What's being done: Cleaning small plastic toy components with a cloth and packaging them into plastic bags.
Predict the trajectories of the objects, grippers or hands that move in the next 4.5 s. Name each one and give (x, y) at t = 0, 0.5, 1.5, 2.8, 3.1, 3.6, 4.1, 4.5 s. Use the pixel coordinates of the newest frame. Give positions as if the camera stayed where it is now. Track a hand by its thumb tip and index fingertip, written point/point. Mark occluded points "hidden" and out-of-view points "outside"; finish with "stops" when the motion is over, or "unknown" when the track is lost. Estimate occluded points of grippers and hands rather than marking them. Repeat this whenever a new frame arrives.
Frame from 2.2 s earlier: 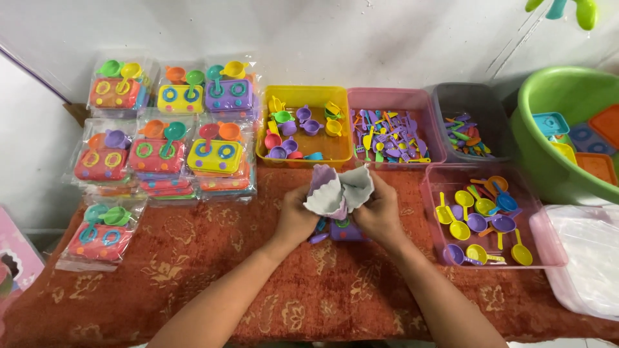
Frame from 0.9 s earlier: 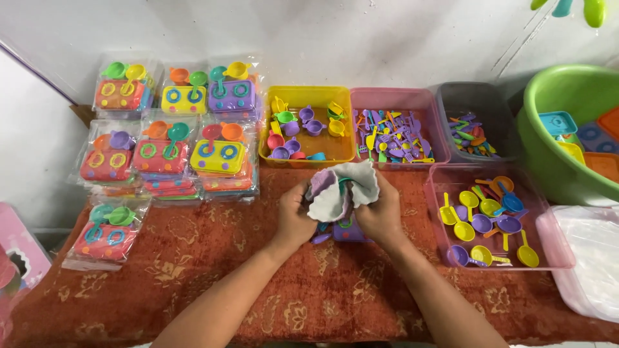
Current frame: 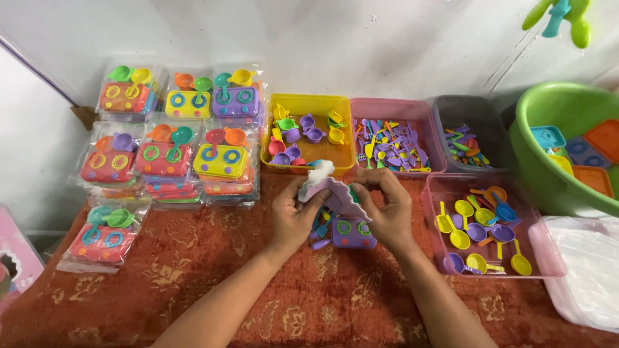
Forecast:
purple and white cloth: (331, 191) (300, 173) (257, 230) (216, 234) stops
clear plastic bag: hidden hidden hidden (615, 265) outside (550, 195) (338, 185) (318, 191)
left hand: (332, 188)/(323, 185) (280, 180)/(285, 171) (266, 214)/(256, 210) (325, 200)/(322, 182) (330, 207)/(330, 191) (358, 208)/(353, 174) (345, 178)/(343, 163) (309, 168)/(309, 163)
right hand: (354, 183)/(356, 179) (355, 197)/(355, 194) (611, 230)/(613, 226) (606, 279)/(604, 276) outside (588, 203)/(586, 203) (378, 156)/(357, 166) (360, 190)/(360, 185)

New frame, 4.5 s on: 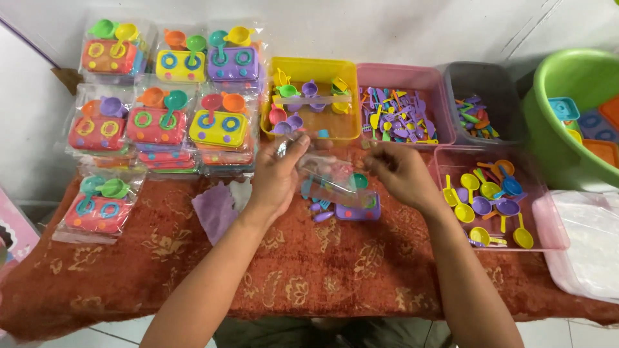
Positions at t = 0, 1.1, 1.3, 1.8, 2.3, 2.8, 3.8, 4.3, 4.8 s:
clear plastic bag: (324, 164) (342, 119) (352, 128) (352, 145) (355, 151) (359, 150) (357, 147) (365, 135) (366, 129)
purple toy stove: (358, 207) (420, 71) (442, 25) (398, 47) (389, 74) (386, 87) (384, 104) (379, 106) (369, 121)
left hand: (315, 139)/(315, 135) (359, 94)/(361, 93) (367, 101)/(372, 103) (373, 114)/(380, 121) (371, 113)/(382, 118) (367, 111)/(376, 117) (373, 101)/(380, 111) (359, 95)/(366, 105) (348, 88)/(357, 96)
right hand: (366, 164)/(366, 159) (424, 81)/(429, 60) (476, 23)/(467, 18) (420, 56)/(415, 51) (387, 99)/(402, 79) (394, 96)/(408, 73) (390, 93)/(391, 74) (384, 94)/(386, 82) (380, 88)/(380, 69)

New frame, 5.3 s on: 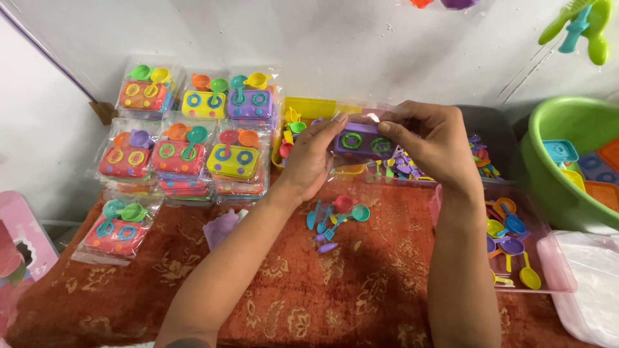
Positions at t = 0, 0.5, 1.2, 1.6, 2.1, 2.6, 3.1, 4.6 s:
clear plastic bag: (363, 150) (356, 143) (377, 134) (410, 122) (398, 131) (370, 135) (368, 128) (322, 134)
purple toy stove: (366, 142) (358, 141) (378, 135) (403, 128) (395, 132) (362, 143) (368, 156) (317, 183)
teal toy frying pan: (359, 214) (359, 214) (359, 214) (359, 214) (359, 214) (359, 214) (359, 214) (365, 201)
left hand: (345, 115)/(356, 120) (355, 113)/(365, 114) (376, 164)/(377, 139) (373, 192)/(380, 190) (395, 170)/(370, 121) (365, 155)/(365, 121) (347, 120)/(370, 117) (307, 99)/(340, 98)
right hand: (377, 128)/(380, 124) (369, 131)/(375, 126) (390, 105)/(398, 113) (426, 91)/(429, 105) (415, 97)/(421, 86) (366, 116)/(384, 89) (392, 109)/(404, 87) (372, 187)/(366, 185)

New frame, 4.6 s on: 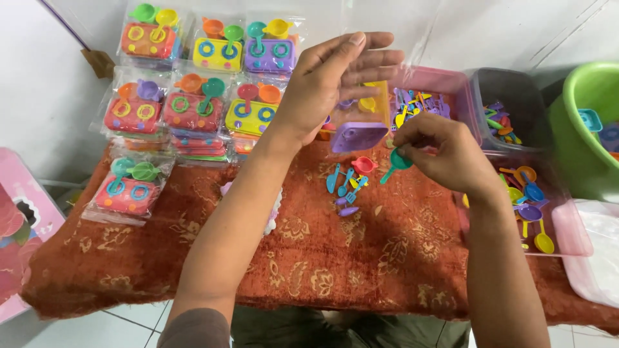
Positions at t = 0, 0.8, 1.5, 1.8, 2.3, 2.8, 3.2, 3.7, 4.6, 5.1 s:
clear plastic bag: (369, 82) (373, 79) (379, 68) (379, 74) (388, 56) (379, 28) (380, 49) (374, 52) (352, 66) (360, 71)
purple toy stove: (359, 137) (360, 134) (365, 140) (366, 138) (389, 98) (382, 71) (380, 77) (386, 74) (355, 117) (353, 125)
teal toy frying pan: (399, 161) hidden hidden (400, 187) stops
pair of small yellow toy corn cobs: (354, 184) (354, 184) (354, 184) (354, 184) (354, 184) (354, 184) (354, 184) (354, 184) (357, 190) (414, 118)
left hand: (361, 37)/(392, 40) (366, 40)/(392, 42) (364, 39)/(393, 44) (365, 42)/(393, 43) (385, 55)/(376, 26) (370, 36)/(374, 48) (365, 45)/(365, 54) (360, 56)/(374, 43) (333, 22)/(353, 5) (357, 35)/(379, 14)
right hand: (402, 148)/(397, 145) (367, 184)/(353, 177) (372, 181)/(367, 183) (384, 165)/(390, 157) (419, 90)/(424, 81) (402, 92)/(412, 72) (400, 104)/(410, 72) (407, 94)/(412, 64) (367, 188)/(362, 185) (424, 106)/(424, 108)

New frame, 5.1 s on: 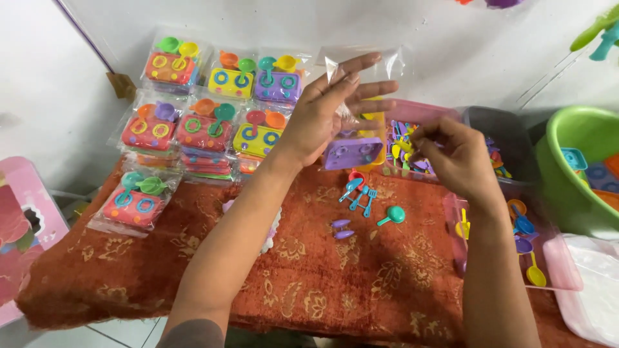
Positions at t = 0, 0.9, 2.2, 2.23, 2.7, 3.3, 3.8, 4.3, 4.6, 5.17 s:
clear plastic bag: (360, 106) (394, 138) (386, 167) (386, 167) (389, 167) (392, 165) (392, 164) (397, 158) (394, 137) (441, 128)
purple toy stove: (352, 153) (391, 180) (369, 202) (369, 202) (369, 203) (372, 200) (371, 200) (383, 198) (381, 176) (397, 180)
pair of small yellow toy corn cobs: (408, 150) (423, 98) (436, 118) (437, 118) (429, 127) (425, 119) (427, 121) (410, 119) (404, 113) (465, 83)
left hand: (357, 77)/(377, 60) (396, 118)/(416, 117) (409, 142)/(423, 141) (409, 142)/(423, 141) (411, 146)/(422, 143) (415, 147)/(426, 147) (414, 147)/(425, 143) (412, 128)/(425, 115) (407, 121)/(413, 110) (398, 186)/(419, 166)
right hand: (418, 139)/(418, 141) (432, 102)/(433, 99) (437, 123)/(449, 110) (438, 120)/(450, 109) (434, 126)/(437, 117) (430, 115)/(437, 108) (433, 117)/(438, 108) (459, 122)/(479, 49) (396, 135)/(399, 103) (460, 99)/(460, 98)

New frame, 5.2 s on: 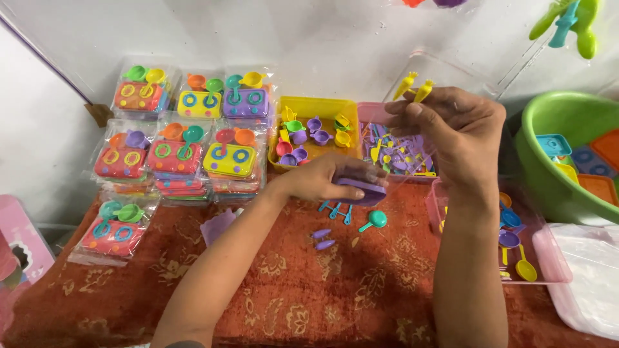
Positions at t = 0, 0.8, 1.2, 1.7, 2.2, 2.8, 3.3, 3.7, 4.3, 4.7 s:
clear plastic bag: (397, 135) (381, 121) (386, 108) (379, 99) (377, 101) (345, 140) (310, 128) (314, 124) (362, 141) (373, 154)
purple toy stove: (360, 190) (364, 173) (366, 165) (363, 151) (350, 145) (338, 182) (304, 163) (305, 173) (334, 189) (345, 199)
pair of small yellow toy corn cobs: (413, 89) (364, 150) (367, 145) (364, 134) (366, 136) (342, 187) (307, 167) (309, 177) (337, 192) (351, 202)
pair of small purple toy eggplants: (323, 239) (323, 239) (323, 239) (323, 239) (323, 239) (323, 239) (323, 239) (322, 243) (423, 87) (401, 97)
left hand: (365, 196)/(385, 173) (370, 165)/(380, 155) (362, 163)/(374, 147) (353, 143)/(365, 133) (351, 140)/(358, 133) (332, 118)/(357, 108) (295, 92)/(318, 84) (305, 99)/(329, 91) (355, 139)/(370, 135) (372, 156)/(386, 153)
right hand: (407, 106)/(407, 105) (374, 135)/(379, 130) (373, 132)/(377, 113) (379, 117)/(382, 103) (379, 110)/(377, 106) (348, 142)/(351, 130) (324, 247)/(310, 241) (322, 241)/(318, 237) (438, 88)/(452, 85) (419, 92)/(424, 90)

